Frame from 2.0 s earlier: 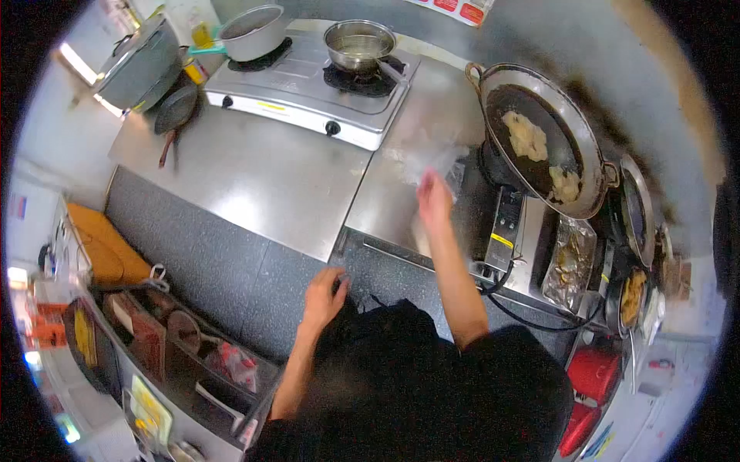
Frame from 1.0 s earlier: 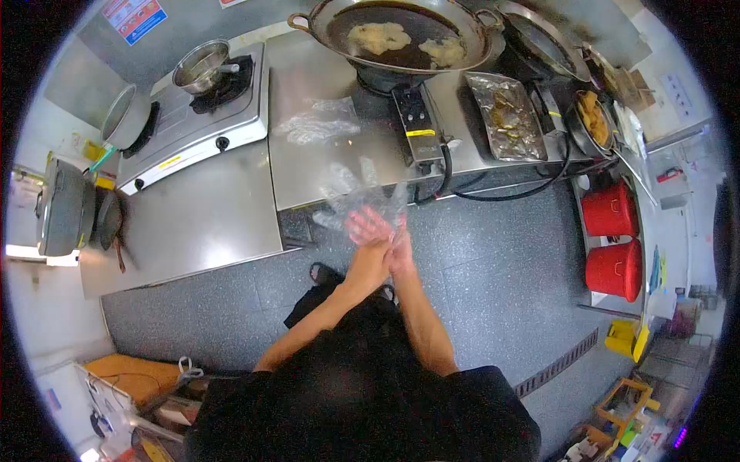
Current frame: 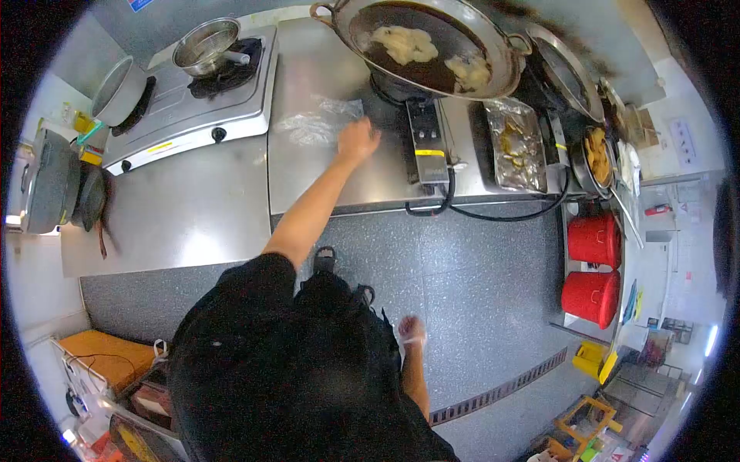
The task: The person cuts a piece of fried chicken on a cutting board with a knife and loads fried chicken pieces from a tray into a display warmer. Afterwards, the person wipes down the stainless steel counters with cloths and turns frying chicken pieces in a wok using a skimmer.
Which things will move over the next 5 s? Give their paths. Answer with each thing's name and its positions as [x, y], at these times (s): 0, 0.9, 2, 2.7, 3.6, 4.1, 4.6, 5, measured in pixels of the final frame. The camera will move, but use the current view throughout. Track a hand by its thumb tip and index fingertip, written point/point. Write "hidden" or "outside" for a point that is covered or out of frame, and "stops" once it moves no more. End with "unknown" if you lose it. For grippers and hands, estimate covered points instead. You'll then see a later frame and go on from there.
long-handled mesh skimmer: [599, 159] [599, 159] [599, 159] [599, 159] [616, 169] [605, 173] [576, 153] [577, 158]
batch of fried chicken pieces: [598, 155] [598, 155] [598, 155] [598, 155] [598, 155] [591, 163] [563, 145] [566, 150]
left hand: [376, 136]/[368, 131] [473, 281]/[471, 280] [558, 368]/[557, 365] [676, 273]/[676, 277] [532, 281]/[529, 285] [507, 176]/[494, 177] [512, 184]/[506, 182] [524, 193]/[518, 188]
right hand: [415, 315]/[408, 316] [479, 278]/[471, 277] [579, 345]/[586, 325] [646, 244]/[640, 237] [631, 217]/[630, 218] [622, 238]/[622, 239] [598, 221]/[597, 222] [597, 229]/[593, 225]

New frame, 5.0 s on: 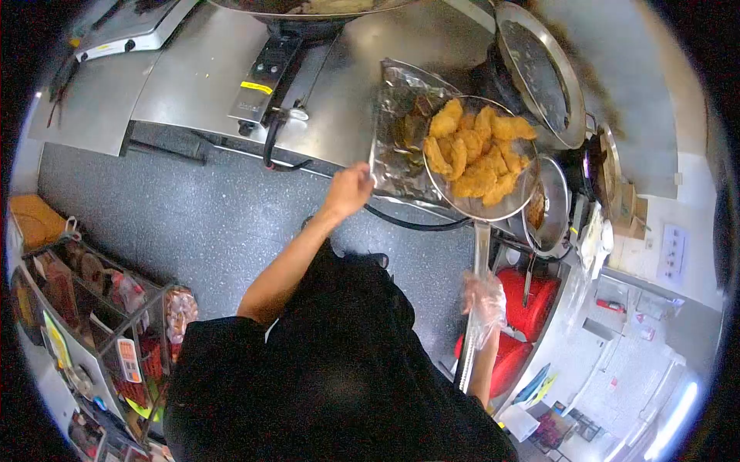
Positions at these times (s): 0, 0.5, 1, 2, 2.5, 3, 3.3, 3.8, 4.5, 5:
long-handled mesh skimmer: [481, 162] [470, 168] [472, 165] [480, 142] [498, 134] [506, 130] [520, 126] [605, 200] [588, 198] [551, 206]
batch of fried chicken pieces: [476, 151] [474, 160] [466, 158] [442, 132] [426, 127] [420, 130] stops
left hand: [372, 182]/[367, 172] [394, 181]/[386, 176] [371, 187]/[366, 175] [378, 179]/[373, 162] [379, 184]/[374, 161] [367, 186]/[366, 168] [333, 192]/[333, 178] [299, 199]/[300, 189] [308, 199]/[308, 189] [379, 186]/[373, 173]
right hand: [471, 284]/[471, 275] [463, 280]/[457, 281] [462, 278]/[461, 276] [486, 244]/[488, 249] [499, 232]/[503, 233] [508, 247]/[510, 250] [510, 245]/[505, 254] [558, 279]/[562, 276] [550, 273]/[563, 268] [527, 228]/[519, 228]

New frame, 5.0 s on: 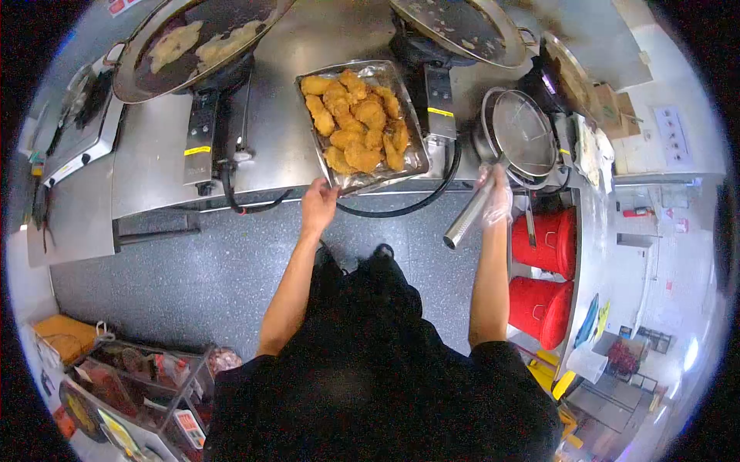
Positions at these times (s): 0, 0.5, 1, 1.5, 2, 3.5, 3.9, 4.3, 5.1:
foil-lined metal tray: [362, 127] [361, 169] [323, 303] [322, 413] [315, 419] [225, 397] [239, 458] outside [219, 451]
batch of fried chicken pieces: [354, 121] [359, 166] [324, 312] [327, 424] [322, 425] [226, 398] [239, 460] outside [221, 455]
flat fried chicken piece: hidden hidden hidden hidden hidden [234, 429] outside outside [235, 461]
left hand: [335, 189]/[327, 180] [343, 245]/[336, 247] [357, 369]/[352, 369] [393, 461]/[386, 461] [386, 425]/[384, 428] [244, 382]/[246, 384] [261, 454]/[263, 454] [243, 460]/[245, 461] [304, 429]/[304, 430]
right hand: [499, 166]/[491, 170] [429, 175]/[429, 178] [384, 280]/[386, 280] [337, 385]/[332, 374] [305, 386]/[302, 370] [209, 373]/[206, 375] [220, 439]/[216, 440] [216, 458]/[211, 460] outside

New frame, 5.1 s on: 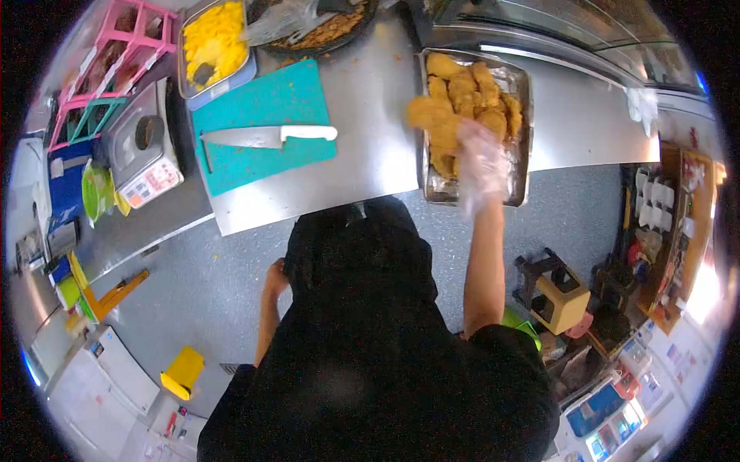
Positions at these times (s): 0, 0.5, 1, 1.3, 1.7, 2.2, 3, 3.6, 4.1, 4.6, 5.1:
white-handled kitchen knife: [268, 136] [268, 136] [268, 136] [268, 136] [297, 144] [282, 196] [295, 204] [290, 207] [292, 199] [299, 196] [298, 199]
fried chicken piece: hidden hidden [460, 121] [267, 157] [268, 164] stops
flat fried chicken piece: [430, 114] [450, 90] stops
left hand: [289, 268]/[290, 261] [287, 278]/[289, 274] [274, 261]/[278, 258] [272, 272]/[273, 265] [224, 222]/[223, 214] [250, 202]/[248, 184] [276, 226]/[274, 190] [278, 222]/[281, 190] [242, 208]/[244, 185] [229, 192]/[233, 173] [232, 197]/[236, 177]
right hand: [459, 132]/[465, 125] [531, 163]/[536, 157] [441, 122]/[459, 119] [266, 159]/[276, 148] [310, 156]/[311, 143] [299, 216]/[304, 213] [309, 224]/[312, 219] [297, 226]/[309, 228] [320, 223]/[311, 200] [335, 222]/[311, 197] [331, 226]/[315, 202]

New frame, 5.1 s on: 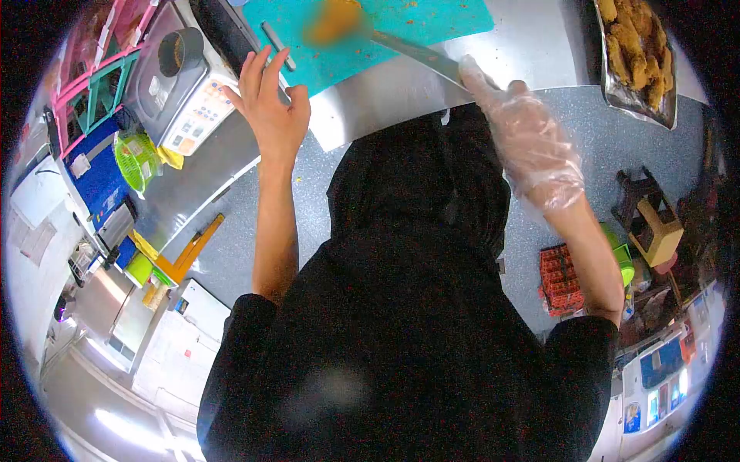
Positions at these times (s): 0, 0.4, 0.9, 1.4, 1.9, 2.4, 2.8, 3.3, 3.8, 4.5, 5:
white-handled kitchen knife: [437, 64] [423, 68] [428, 89] [426, 84] [422, 79] [363, 39] [342, 30] [344, 25] [397, 5] outside outside
left hand: [292, 86]/[289, 52] [294, 89]/[291, 56] [302, 86]/[300, 53] [303, 87]/[304, 54] [304, 85]/[306, 54] [287, 64]/[284, 32] [270, 31]/outside [268, 31]/outside [255, 80]/[238, 47] [262, 132]/[239, 106] [264, 134]/[243, 110]
right hand: [512, 114]/[475, 70] [478, 105]/[450, 70] [466, 118]/[445, 91] [469, 119]/[451, 80] [482, 121]/[461, 81] [392, 68]/[387, 51] [365, 53]/[373, 51] [364, 46]/[369, 44] [405, 24]/[420, 24] [336, 20]/[311, 2] [336, 22]/[320, 0]

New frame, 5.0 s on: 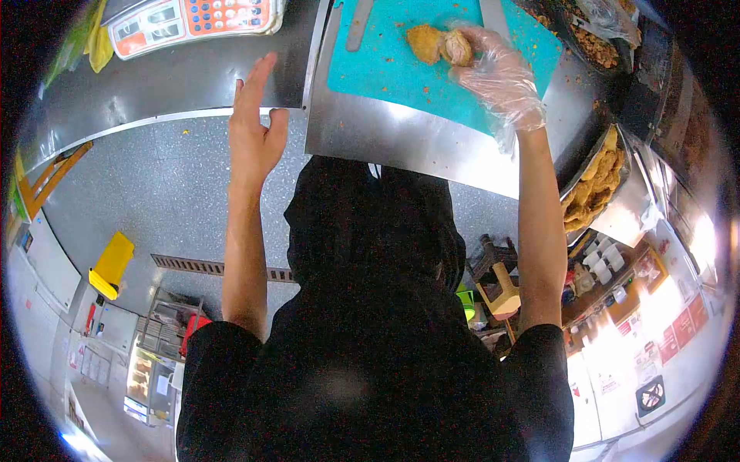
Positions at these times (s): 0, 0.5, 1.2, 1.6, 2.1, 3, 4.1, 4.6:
fried chicken piece: [441, 45] [423, 25] [536, 66] [533, 76] stops
sliding glass warmer door: hidden hidden [685, 197] [708, 234] [704, 230] [697, 242] stops
fried chicken drumstick: hidden hidden hidden hidden hidden hidden [685, 229] [542, 102]
left hand: [274, 107]/[273, 59] [273, 102]/[277, 51] [395, 90]/[419, 44] [517, 195]/[533, 168] [540, 252]/[556, 235] [549, 260]/[557, 247] [503, 247]/[513, 232] [455, 246]/[460, 230]
right hand: [455, 66]/[460, 30] [423, 48]/[421, 16] [539, 89]/[551, 69] [698, 231]/[703, 232] [699, 228]/[696, 225] unknown

